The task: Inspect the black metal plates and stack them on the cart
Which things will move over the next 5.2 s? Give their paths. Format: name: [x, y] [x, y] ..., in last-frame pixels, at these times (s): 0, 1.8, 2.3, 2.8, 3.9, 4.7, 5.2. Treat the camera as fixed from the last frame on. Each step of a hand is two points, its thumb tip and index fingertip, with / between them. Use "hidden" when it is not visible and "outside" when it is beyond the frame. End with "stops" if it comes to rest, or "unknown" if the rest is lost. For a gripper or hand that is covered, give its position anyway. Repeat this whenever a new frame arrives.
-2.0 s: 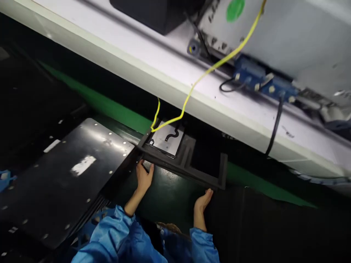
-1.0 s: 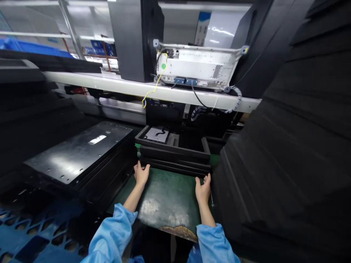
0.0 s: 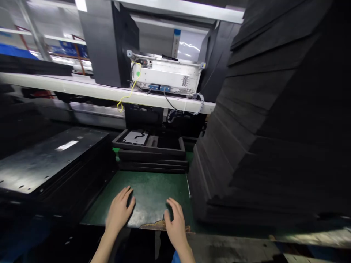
black metal plate with label: [49, 155] [54, 167] [111, 198] [152, 206] [157, 205] [155, 204] [155, 202]
metal tweezers: [189, 188] hidden [177, 187] [188, 250] [176, 245] [179, 245] [181, 239]
left hand: [134, 198]/[134, 190] [51, 202]/[58, 171] [70, 233]/[100, 216] [128, 222]/[145, 212] [170, 185]/[169, 181] stops
right hand: [167, 211]/[166, 201] [175, 195]/[179, 192] [178, 196]/[178, 197] [188, 260]/[179, 259] [176, 252]/[170, 255] [180, 252]/[176, 251] [182, 249]/[178, 248]

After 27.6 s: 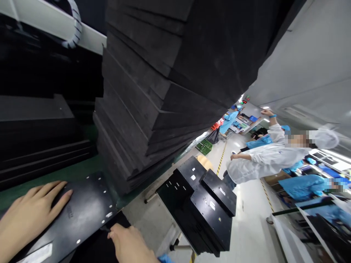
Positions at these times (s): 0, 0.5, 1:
black metal plate with label: [66, 218] [48, 225] [20, 237]
metal tweezers: hidden [107, 229] [87, 229]

